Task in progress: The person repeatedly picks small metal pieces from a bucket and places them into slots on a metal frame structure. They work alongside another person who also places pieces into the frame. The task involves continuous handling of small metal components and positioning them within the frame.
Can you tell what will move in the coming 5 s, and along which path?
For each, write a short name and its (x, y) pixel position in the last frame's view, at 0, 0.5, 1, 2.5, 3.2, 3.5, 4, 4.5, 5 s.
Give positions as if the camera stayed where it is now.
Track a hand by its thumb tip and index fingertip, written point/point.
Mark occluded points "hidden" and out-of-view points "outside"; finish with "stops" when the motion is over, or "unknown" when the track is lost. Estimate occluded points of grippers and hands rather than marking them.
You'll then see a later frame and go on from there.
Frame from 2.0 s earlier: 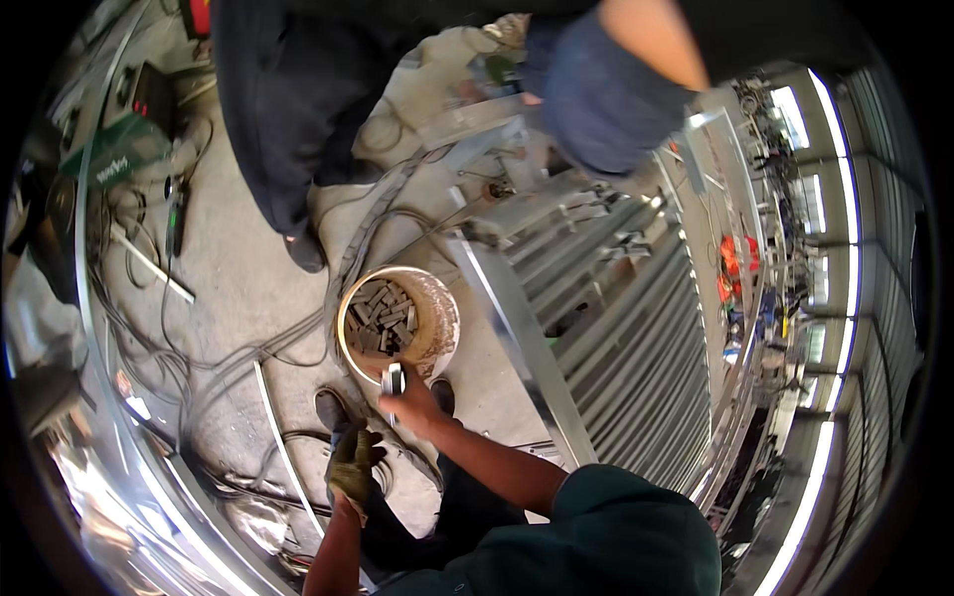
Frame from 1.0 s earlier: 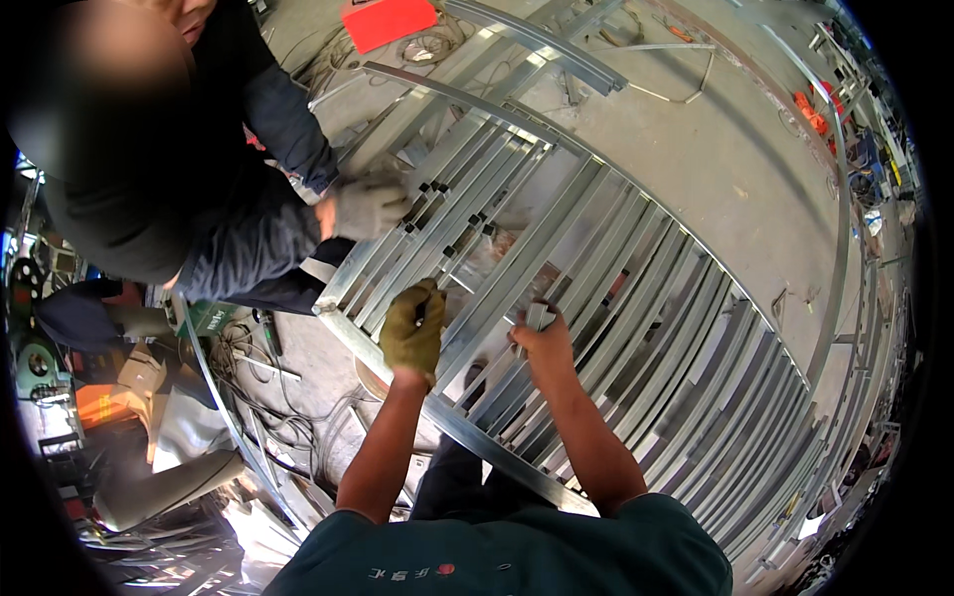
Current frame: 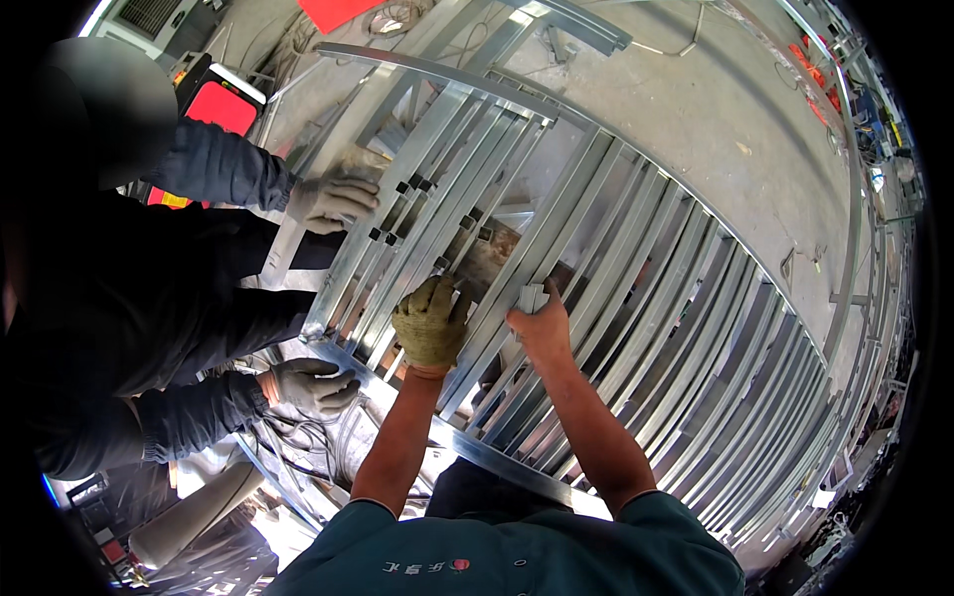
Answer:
handful of short square metal tubes: (531, 299) (532, 299) (515, 291) (554, 275) hidden hidden hidden hidden hidden
short square metal tube: hidden hidden hidden (486, 316) (506, 316) (503, 312) (502, 315) hidden hidden
left hand: (462, 292)/(452, 277) (457, 303)/(443, 279) (479, 395)/(476, 374) (507, 313)/(492, 291) (512, 308)/(498, 273) (512, 310)/(492, 272) (512, 338)/(483, 296) (412, 511)/(408, 483) (429, 494)/(425, 491)
right hand: (514, 312)/(537, 281) (512, 312)/(537, 279) (496, 302)/(533, 266) (527, 287)/(533, 261) (544, 273)/(532, 249) (550, 270)/(530, 241) (560, 299)/(560, 260) (389, 528)/(382, 478) (424, 405)/(423, 392)

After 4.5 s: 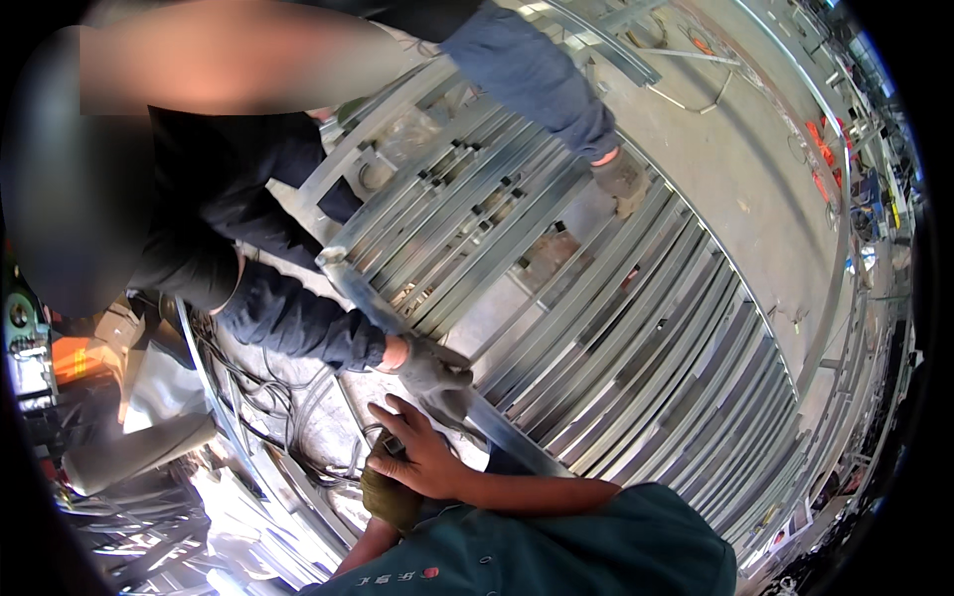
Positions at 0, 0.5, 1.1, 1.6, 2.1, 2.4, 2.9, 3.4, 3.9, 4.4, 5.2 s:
handful of short square metal tubes: hidden hidden hidden hidden hidden (417, 327) (371, 488) (476, 531) (572, 500) (571, 481) (589, 401)
short square metal tube: (391, 444) (383, 473) (379, 488) (380, 483) (383, 480) (387, 469) (319, 451) (431, 417) (514, 319) (573, 242) (574, 243)
left hand: (397, 451)/(396, 423) (393, 469)/(388, 465) (385, 492)/(377, 485) (386, 488)/(377, 480) (388, 486)/(379, 477) (390, 476)/(385, 465) (333, 456)/(319, 433) (452, 412)/(441, 390) (581, 252)/(575, 233) (569, 256)/(551, 226) (599, 395)/(590, 371)
right hand: (371, 461)/(375, 406) (406, 377)/(408, 364) (448, 338)/(439, 326) (454, 337)/(446, 325) (454, 334)/(449, 328) (422, 334)/(423, 325) (375, 493)/(382, 478) (483, 540)/(485, 519) (577, 514)/(588, 491) (576, 495)/(587, 475) (598, 408)/(592, 393)

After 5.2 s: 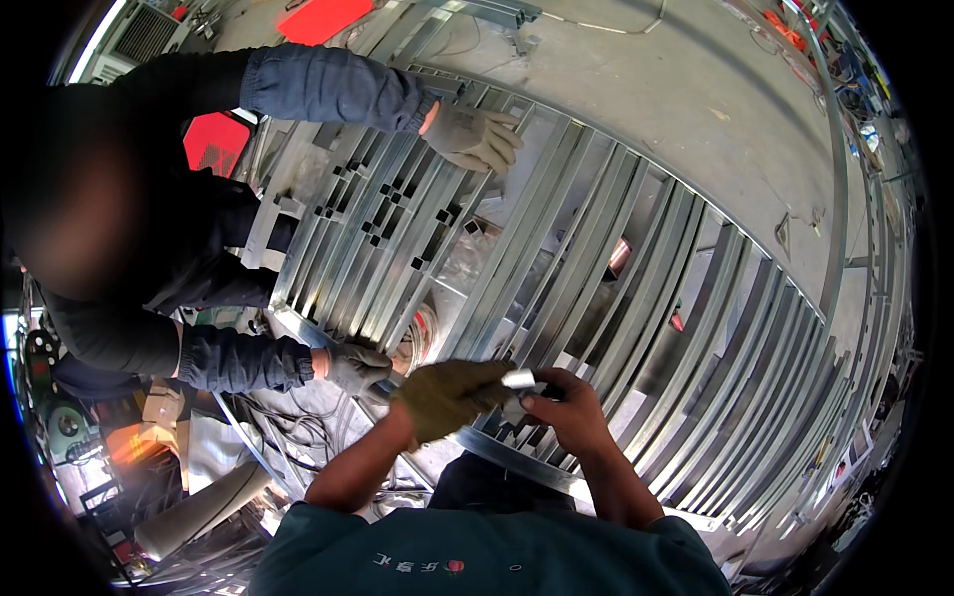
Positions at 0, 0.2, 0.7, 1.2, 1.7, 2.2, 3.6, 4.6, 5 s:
handful of short square metal tubes: (519, 390) (512, 405) (512, 416) (527, 401) (581, 362) (590, 354) (551, 238) hidden hidden
short square metal tube: (516, 380) (446, 270) (450, 255) stops
short square metal tube: hidden hidden hidden (494, 391) (531, 262) hidden (487, 303) stops
left hand: (506, 388)/(506, 360) (454, 287)/(446, 275) (440, 269)/(447, 254) (532, 392)/(527, 340) (526, 269)/(522, 257) (537, 270)/(531, 247) (495, 300)/(486, 275) (500, 301)/(471, 271) (500, 345)/(474, 316)
right hand: (526, 398)/(526, 379) (519, 398)/(517, 383) (514, 414)/(512, 401) (525, 388)/(517, 384) (590, 330)/(580, 318) (596, 343)/(593, 310) (547, 263)/(559, 245) (522, 258)/(532, 239) (530, 262)/(538, 240)

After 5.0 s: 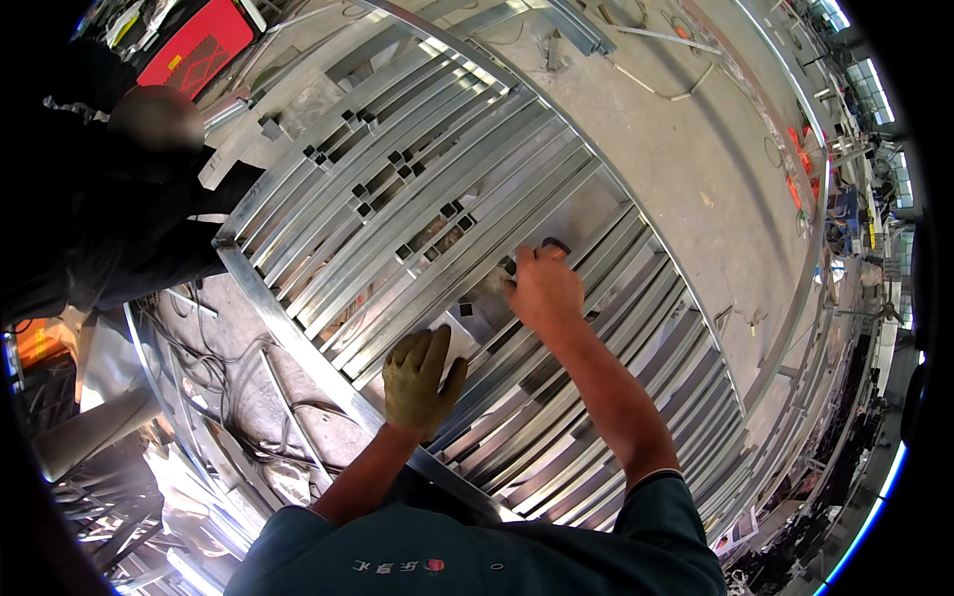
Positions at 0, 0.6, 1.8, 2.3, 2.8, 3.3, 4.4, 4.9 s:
left hand: (461, 362)/(445, 327) (456, 384)/(449, 370) (435, 368)/(424, 339) (477, 319)/(474, 291) (476, 311)/(463, 286) (435, 354)/(420, 321) (386, 410)/(381, 387) (409, 467)/(390, 432)
right hand: (513, 285)/(528, 267) (573, 273)/(566, 266) (534, 312)/(535, 305) (487, 320)/(508, 318) (498, 313)/(499, 307) (514, 290)/(520, 280) (507, 277)/(503, 277) (519, 350)/(514, 323)

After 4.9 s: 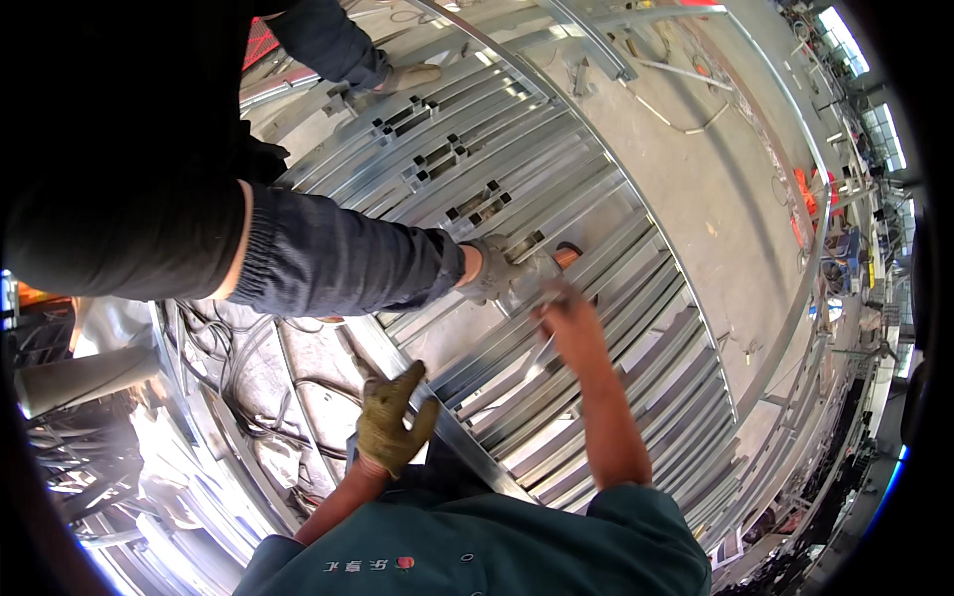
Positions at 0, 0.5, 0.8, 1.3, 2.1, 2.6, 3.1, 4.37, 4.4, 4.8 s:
yellow and white plastic bucket: hidden (347, 273) (347, 273) (347, 273) (347, 273) (354, 276) (375, 285) (395, 416) stops
handful of short square metal tubes: hidden hidden hidden hidden hidden (347, 357) (387, 497) (560, 545) (564, 534) (576, 502)
short square metal tube: hidden (293, 436) (300, 444) (304, 437) (304, 433) (330, 304) hidden (487, 382) (501, 367) (511, 304)
left hand: (432, 407)/(420, 369) (323, 448)/(328, 438) (312, 448)/(310, 444) (314, 445)/(307, 434) (311, 441)/(305, 431) (337, 308)/(339, 305) (366, 340)/(362, 332) (507, 384)/(478, 335) (512, 374)/(488, 331) (513, 308)/(508, 274)
right hand: (543, 309)/(539, 289) (294, 415)/(294, 394) (343, 318)/(344, 301) (391, 285)/(379, 274) (383, 296)/(375, 275) (343, 359)/(350, 333) (390, 508)/(391, 475) (574, 561)/(561, 517) (577, 555)/(564, 511) (589, 521)/(573, 473)

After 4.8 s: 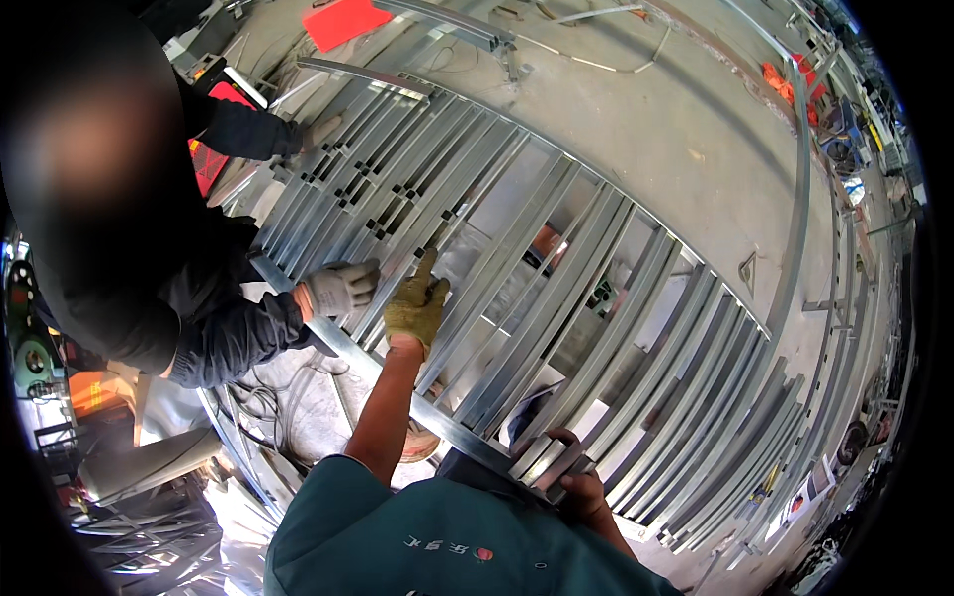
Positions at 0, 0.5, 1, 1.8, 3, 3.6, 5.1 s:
handful of short square metal tubes: (550, 463) (544, 446) (534, 437) (543, 389) (536, 366) (532, 371) (578, 351)
short square metal tube: (432, 280) (436, 258) (438, 255) (441, 248) hidden hidden hidden
short square metal tube: hidden hidden hidden hidden (481, 228) (464, 217) (479, 221)
left hand: (447, 285)/(433, 257) (444, 269)/(442, 260) (443, 262)/(436, 239) (531, 386)/(530, 357) (489, 205)/(488, 192) (466, 227)/(462, 219) (495, 352)/(502, 315)
right hand: (566, 483)/(546, 433) (557, 462)/(537, 416) (547, 454)/(524, 411) (547, 404)/(522, 363) (551, 375)/(528, 338) (546, 380)/(518, 344) (568, 347)/(544, 336)

